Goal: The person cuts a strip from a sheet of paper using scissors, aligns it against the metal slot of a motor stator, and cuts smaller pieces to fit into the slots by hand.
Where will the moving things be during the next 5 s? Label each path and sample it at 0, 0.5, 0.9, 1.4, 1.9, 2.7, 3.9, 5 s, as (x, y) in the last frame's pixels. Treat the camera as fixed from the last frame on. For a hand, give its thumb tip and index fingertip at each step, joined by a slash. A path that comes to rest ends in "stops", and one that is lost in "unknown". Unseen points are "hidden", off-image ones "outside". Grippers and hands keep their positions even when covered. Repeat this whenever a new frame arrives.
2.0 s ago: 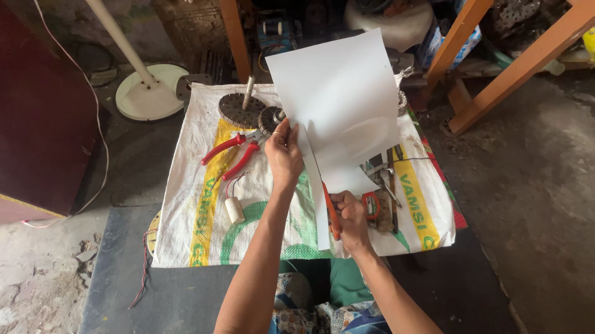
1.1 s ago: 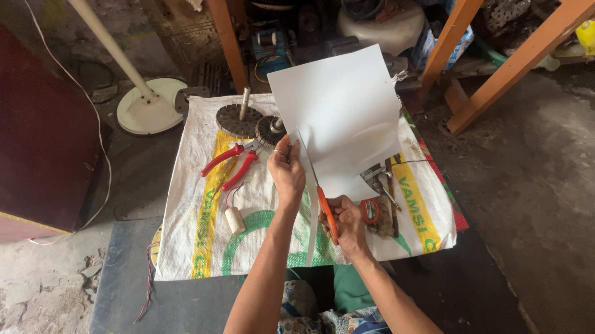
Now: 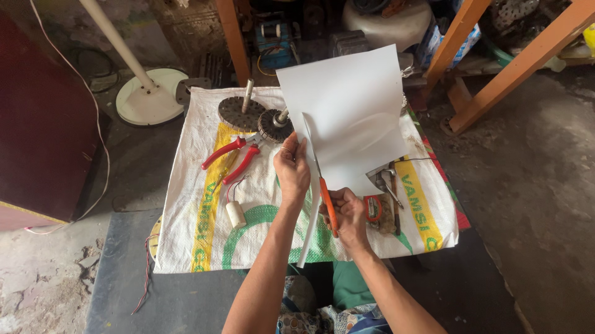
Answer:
large orange-handled scissors: (323, 183) (322, 184) (321, 180) (321, 179) (321, 176) (322, 179) (321, 166) (318, 163)
left hand: (303, 142)/(302, 132) (296, 123)/(291, 114) (299, 128)/(296, 120) (299, 126)/(296, 118) (302, 127)/(297, 120) (297, 115)/(295, 110) (301, 116)/(301, 118) (294, 109)/(301, 110)
right hand: (324, 208)/(325, 198) (326, 210)/(329, 201) (325, 206)/(326, 196) (323, 203)/(325, 196) (323, 196)/(324, 191) (319, 199)/(324, 194) (328, 184)/(324, 183) (318, 187)/(323, 182)

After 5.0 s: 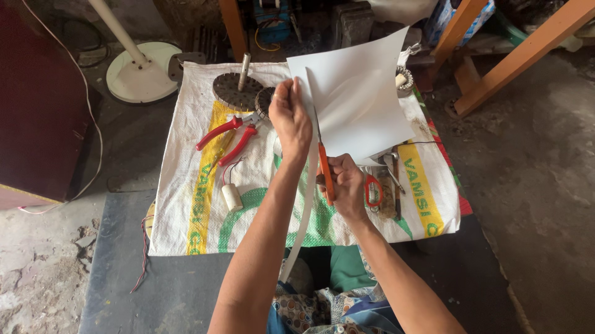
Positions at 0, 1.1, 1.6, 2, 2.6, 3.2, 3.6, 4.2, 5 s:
white paper sheet: (356, 96) (357, 97) (361, 101) (371, 107) (379, 111) (385, 108) (388, 110) (388, 105) (375, 102)
large orange-handled scissors: (321, 146) (322, 143) (324, 138) (331, 136) (337, 137) (336, 142) (335, 145) stops
long white paper strip: hidden hidden (300, 205) (306, 201) hidden hidden (313, 205) (318, 200) (316, 201)
left hand: (296, 86)/(303, 87) (298, 86)/(302, 89) (304, 87)/(307, 97) (315, 94)/(320, 99) (326, 99)/(329, 104) (324, 103)/(324, 109) (322, 109)/(320, 117) (320, 109)/(319, 116) (319, 114)/(317, 122)
right hand: (321, 171)/(326, 165) (320, 172)/(328, 164) (320, 169)/(327, 157) (329, 166)/(332, 155) (335, 164)/(339, 157) (330, 164)/(338, 161) (332, 165)/(337, 162) (328, 167)/(336, 166) (327, 169)/(336, 167)

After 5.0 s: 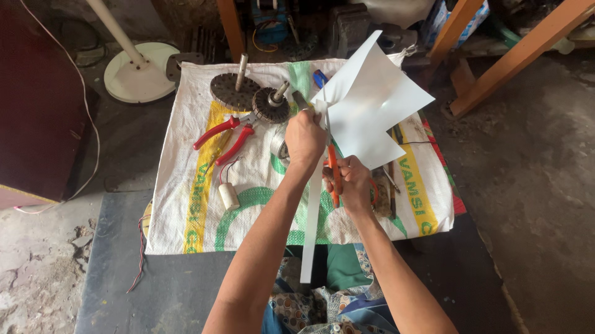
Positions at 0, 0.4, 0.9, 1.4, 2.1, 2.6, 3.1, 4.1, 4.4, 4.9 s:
white paper sheet: (371, 102) (372, 101) (374, 101) (382, 112) (364, 94) (364, 94) (336, 93) (307, 80) (315, 75) (315, 75)
large orange-handled scissors: (331, 148) (334, 149) (338, 150) (337, 144) (328, 156) (320, 157) stops
long white paper strip: (313, 199) (310, 201) (310, 196) (334, 200) (294, 165) (279, 192) (288, 202) (288, 202) (288, 202) (285, 184)
left hand: (316, 114)/(314, 122) (316, 124)/(315, 124) (320, 91)/(322, 98) (322, 105)/(325, 112) (242, 84)/(251, 92) (241, 124)/(213, 108) (267, 161)/(259, 142) (269, 162)/(260, 144) (256, 160)/(250, 141) (250, 155)/(246, 142)
right hand: (324, 168)/(332, 167) (328, 170)/(337, 170) (331, 173)/(339, 165) (332, 169)/(337, 161) (322, 167)/(333, 166) (315, 181)/(327, 176) (364, 121)/(369, 116) (354, 82)/(355, 76) (332, 104)/(343, 96) (299, 199)/(303, 191)

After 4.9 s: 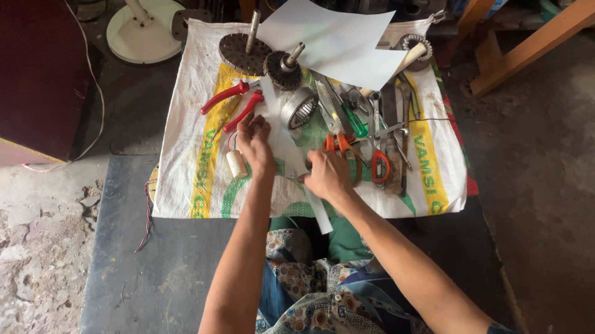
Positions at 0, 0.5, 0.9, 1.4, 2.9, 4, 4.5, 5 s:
long white paper strip: (293, 158) (276, 123) (244, 102) (253, 85) (237, 94) (352, 66) (398, 58) (382, 84)
left hand: (257, 126)/(253, 112) (287, 142)/(291, 146) (263, 131)/(269, 131) (297, 131)/(279, 112) (263, 118)/(278, 111) (315, 96)/(340, 94) (307, 126)/(310, 126) (308, 135)/(306, 126)
right hand: (307, 173)/(311, 165) (278, 127)/(282, 127) (298, 173)/(295, 159) (322, 135)/(321, 133) (315, 139)/(322, 127) (317, 139)/(324, 124) (323, 126)/(325, 127) (319, 124)/(321, 122)

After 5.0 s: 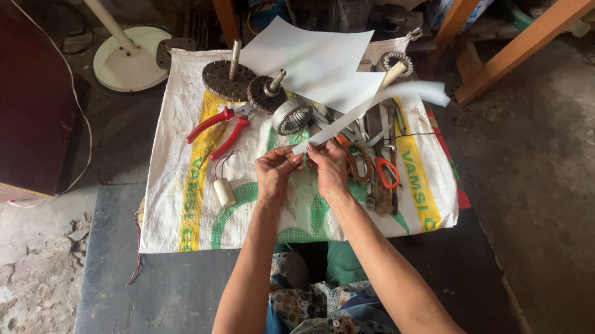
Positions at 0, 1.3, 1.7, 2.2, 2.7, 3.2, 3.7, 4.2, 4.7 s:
large orange-handled scissors: (348, 147) (348, 147) (348, 147) (336, 147) (330, 148) (331, 176) (340, 209) (319, 188) (316, 188)
long white paper strip: (367, 105) (361, 121) (360, 121) (353, 120) (352, 118) (351, 118) (351, 121) stops
right hand: (308, 146)/(309, 143) (308, 149)/(307, 148) (308, 149)/(307, 148) (327, 167)/(334, 159) (341, 171)/(353, 145) (350, 195)/(353, 177) (364, 218)/(352, 216) (336, 206)/(333, 201) (331, 203)/(330, 203)

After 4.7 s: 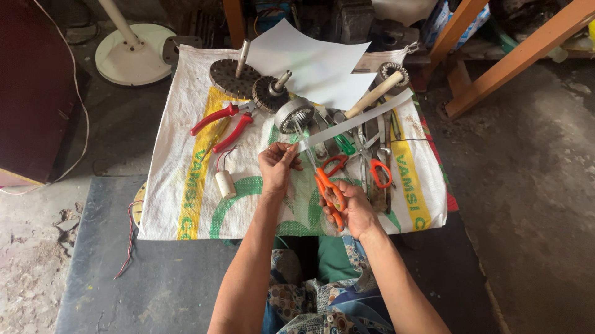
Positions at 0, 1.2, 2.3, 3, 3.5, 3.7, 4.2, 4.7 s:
long white paper strip: (355, 121) (355, 121) (356, 119) (359, 116) (370, 113) stops
small white paper piece: (300, 147) (300, 147) (301, 146) (301, 145) (299, 148) (284, 149) (252, 144) hidden
left hand: (294, 146)/(293, 150) (297, 146)/(295, 151) (296, 145)/(295, 150) (296, 144)/(297, 148) (296, 147)/(298, 145) (276, 154)/(278, 142) (263, 131)/(264, 128) (316, 127)/(311, 125)

